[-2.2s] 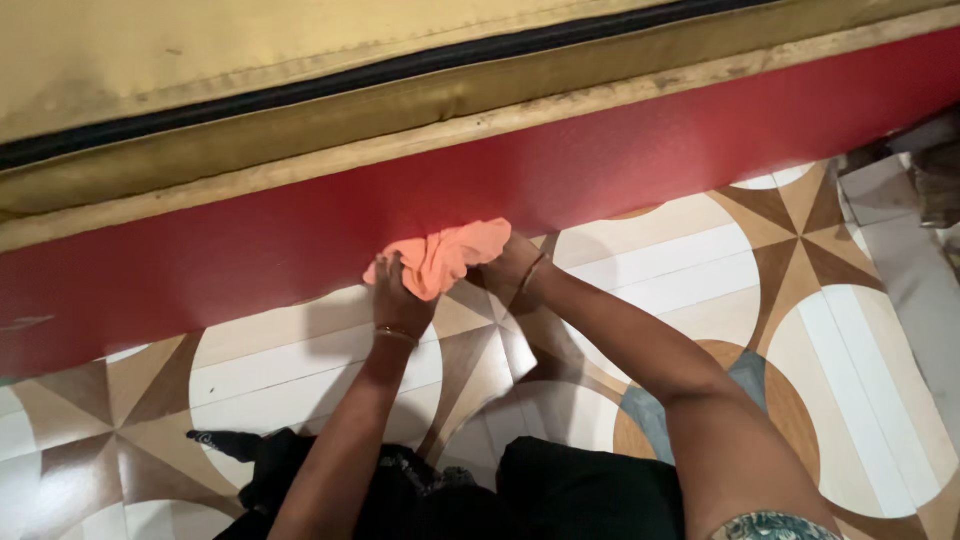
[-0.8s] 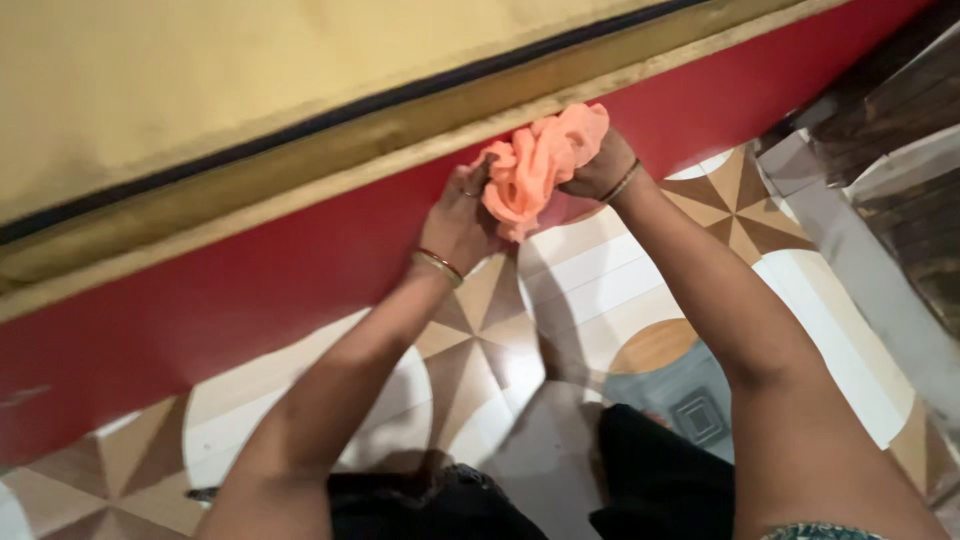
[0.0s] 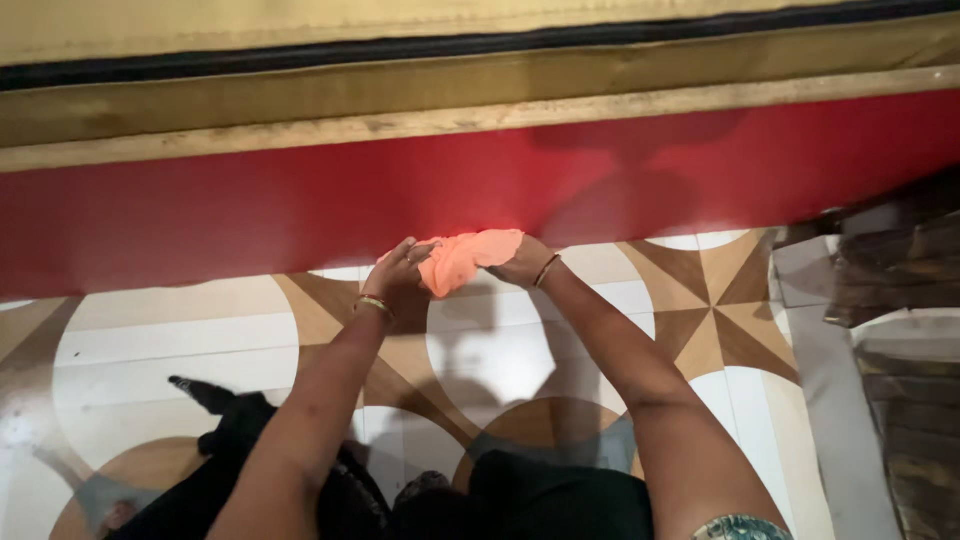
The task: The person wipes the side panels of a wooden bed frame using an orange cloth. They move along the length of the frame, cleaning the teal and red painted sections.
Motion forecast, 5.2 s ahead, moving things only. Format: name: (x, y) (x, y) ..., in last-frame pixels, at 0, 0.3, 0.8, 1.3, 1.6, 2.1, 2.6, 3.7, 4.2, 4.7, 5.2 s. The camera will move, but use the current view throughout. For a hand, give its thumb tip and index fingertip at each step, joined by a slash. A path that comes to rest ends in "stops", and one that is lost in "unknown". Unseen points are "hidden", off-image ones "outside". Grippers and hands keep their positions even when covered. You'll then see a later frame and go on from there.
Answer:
orange cloth: (462, 258) (453, 270) (540, 183) (541, 214) (513, 258) (526, 244) (655, 154) (535, 251) (614, 185) (628, 185) (718, 156)
left hand: (429, 270)/(439, 244) (443, 326)/(430, 275) (513, 225)/(511, 177) (509, 259)/(503, 213) (491, 289)/(494, 261) (512, 295)/(511, 247) (612, 200)/(627, 133) (498, 289)/(510, 232) (565, 216)/(602, 164) (575, 206)/(594, 164) (653, 194)/(680, 147)
right hand: (482, 260)/(465, 250) (473, 270)/(452, 257) (546, 197)/(536, 170) (543, 217)/(542, 196) (543, 261)/(538, 258) (531, 255)/(528, 244) (620, 172)/(643, 123) (552, 246)/(542, 238) (576, 206)/(578, 166) (602, 208)/(604, 172) (715, 168)/(720, 139)

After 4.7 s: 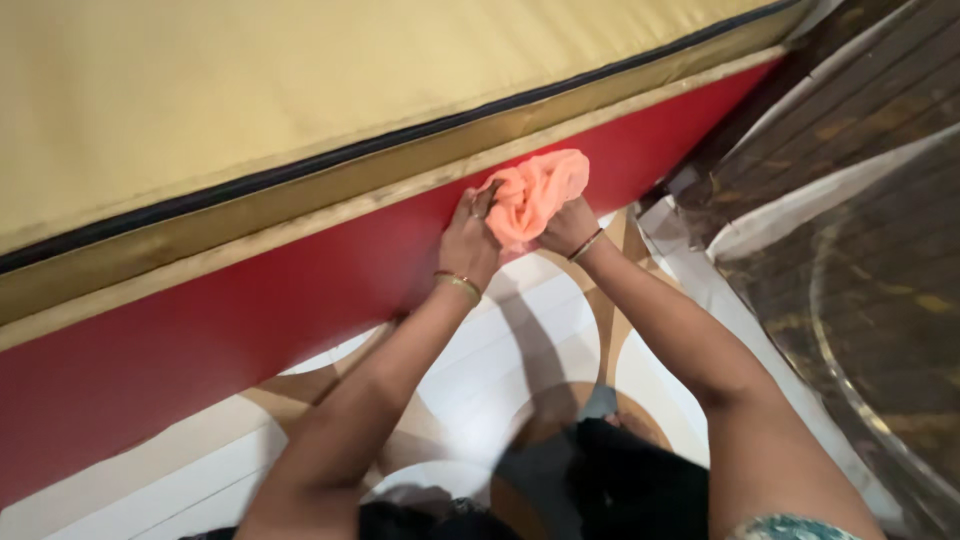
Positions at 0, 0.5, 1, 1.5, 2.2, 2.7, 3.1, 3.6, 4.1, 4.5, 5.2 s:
orange cloth: (534, 193) (583, 157) (574, 205) (547, 252) (661, 138) (590, 230) (616, 188) (704, 121) (625, 211) (543, 255) (558, 174)
left hand: (500, 222)/(503, 187) (551, 196)/(556, 158) (556, 230)/(557, 207) (539, 299)/(512, 262) (636, 161)/(635, 131) (570, 253)/(570, 228) (587, 214)/(585, 194) (680, 141)/(694, 112) (600, 216)/(621, 201) (529, 272)/(536, 253) (515, 216)/(512, 192)
right hand: (523, 216)/(515, 189) (583, 166)/(580, 145) (561, 210)/(555, 198) (566, 247)/(556, 243) (614, 164)/(623, 141) (559, 255)/(559, 238) (582, 209)/(586, 187) (630, 150)/(640, 137) (571, 219)/(578, 211) (489, 267)/(488, 261) (576, 181)/(573, 170)

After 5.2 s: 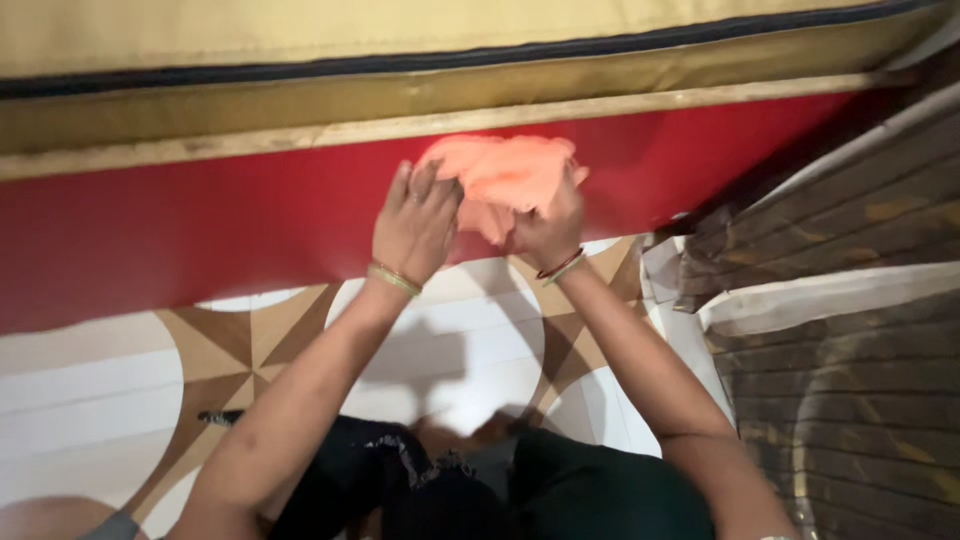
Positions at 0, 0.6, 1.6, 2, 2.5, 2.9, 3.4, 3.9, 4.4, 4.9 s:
orange cloth: (504, 177) (488, 243) (380, 188) (382, 279) (353, 260) (270, 154) (314, 223) (325, 271) (380, 163) (422, 234)
left hand: (450, 213)/(453, 184) (450, 264)/(445, 260) (316, 235)/(309, 205) (338, 321)/(351, 280) (313, 307)/(315, 264) (251, 197)/(230, 140) (299, 250)/(290, 210) (296, 309)/(298, 274) (343, 200)/(334, 156) (376, 254)/(383, 235)
right hand: (512, 190)/(517, 176) (456, 250)/(446, 240) (373, 194)/(347, 162) (375, 289)/(354, 278) (363, 271)/(343, 262) (254, 199)/(241, 173) (293, 234)/(283, 216) (347, 279)/(326, 267) (368, 186)/(358, 153) (406, 240)/(394, 220)

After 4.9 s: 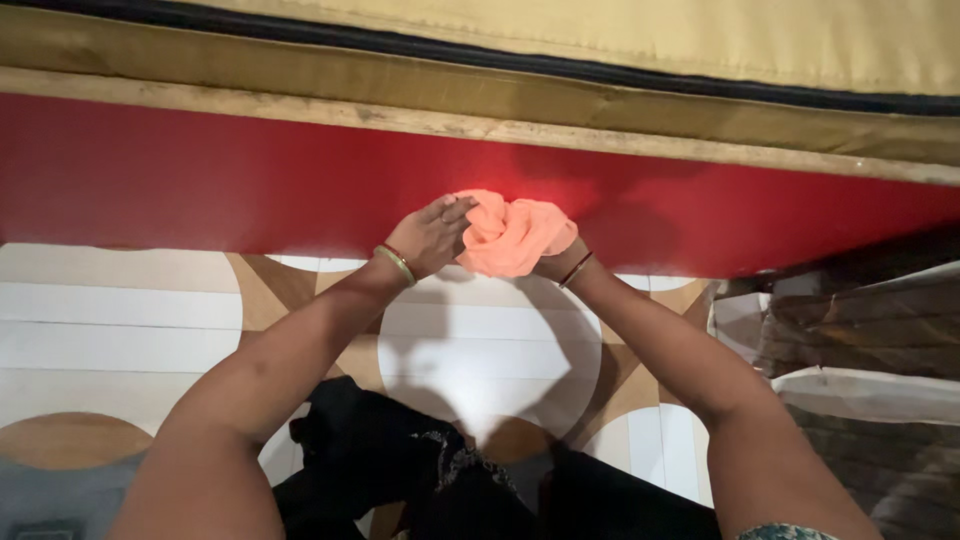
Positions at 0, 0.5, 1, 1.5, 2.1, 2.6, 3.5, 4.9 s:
orange cloth: (510, 234) (480, 248) (438, 157) (424, 221) (442, 233) (580, 182) (549, 254) (619, 271)
left hand: (456, 243)/(466, 225) (425, 263)/(451, 230) (399, 180)/(403, 113) (382, 240)/(383, 202) (383, 261)/(395, 224) (531, 191)/(537, 151) (499, 268)/(509, 241) (573, 279)/(580, 257)
right hand: (497, 238)/(491, 215) (497, 257)/(479, 241) (417, 184)/(428, 139) (416, 225)/(412, 211) (460, 250)/(448, 234) (568, 191)/(579, 162) (561, 270)/(556, 256) (628, 292)/(622, 273)

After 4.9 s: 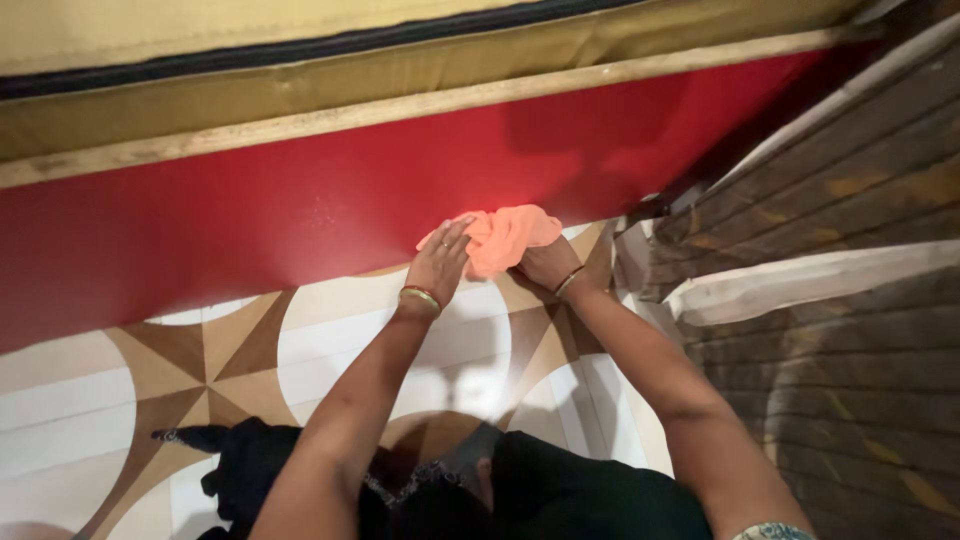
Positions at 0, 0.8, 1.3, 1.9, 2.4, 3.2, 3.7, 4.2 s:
orange cloth: (502, 239) (606, 183) (547, 239) (687, 110) (673, 189) (359, 267) (228, 153) (334, 247)
left hand: (463, 260)/(467, 235) (561, 201)/(576, 167) (494, 263)/(504, 238) (616, 143)/(629, 114) (627, 202)/(667, 174) (313, 285)/(347, 253) (165, 194)/(156, 136) (292, 283)/(299, 237)
right hand: (514, 257)/(503, 240) (582, 169)/(597, 150) (525, 257)/(524, 238) (613, 139)/(641, 108) (612, 193)/(614, 193) (341, 294)/(333, 281) (240, 196)/(198, 160) (294, 258)/(293, 235)

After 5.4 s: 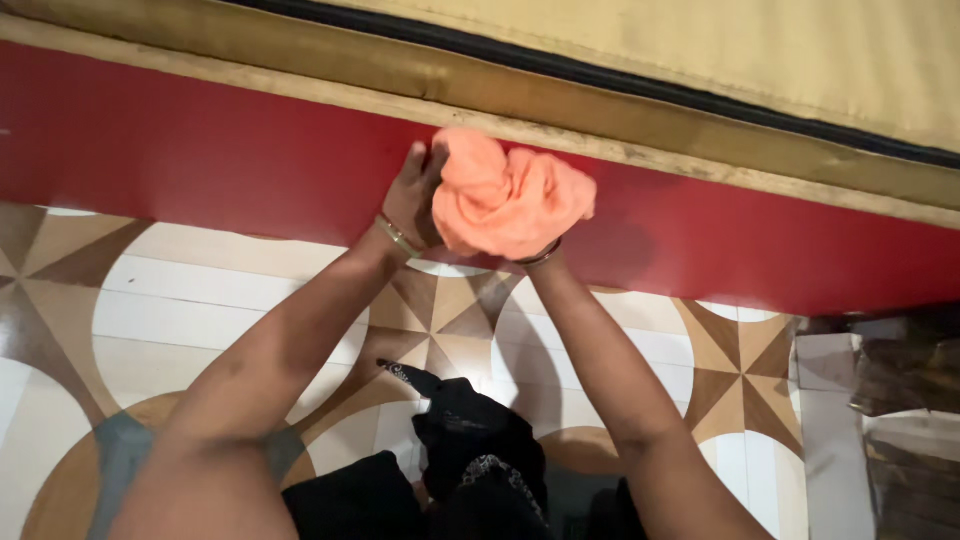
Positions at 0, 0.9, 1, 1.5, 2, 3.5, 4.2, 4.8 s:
orange cloth: (507, 198) (528, 250) (565, 228) (642, 191) (573, 224) (452, 245) (424, 146) (403, 247)
left hand: (475, 208)/(475, 162) (468, 255)/(482, 229) (499, 230)/(509, 202) (629, 219)/(628, 159) (532, 246)/(540, 199) (401, 253)/(415, 224) (392, 179)/(387, 117) (341, 245)/(356, 229)
right hand: (491, 193)/(493, 161) (536, 261)/(539, 246) (561, 232)/(570, 208) (617, 168)/(599, 162) (580, 226)/(572, 206) (479, 263)/(469, 247) (427, 149)/(425, 116) (428, 255)/(420, 241)

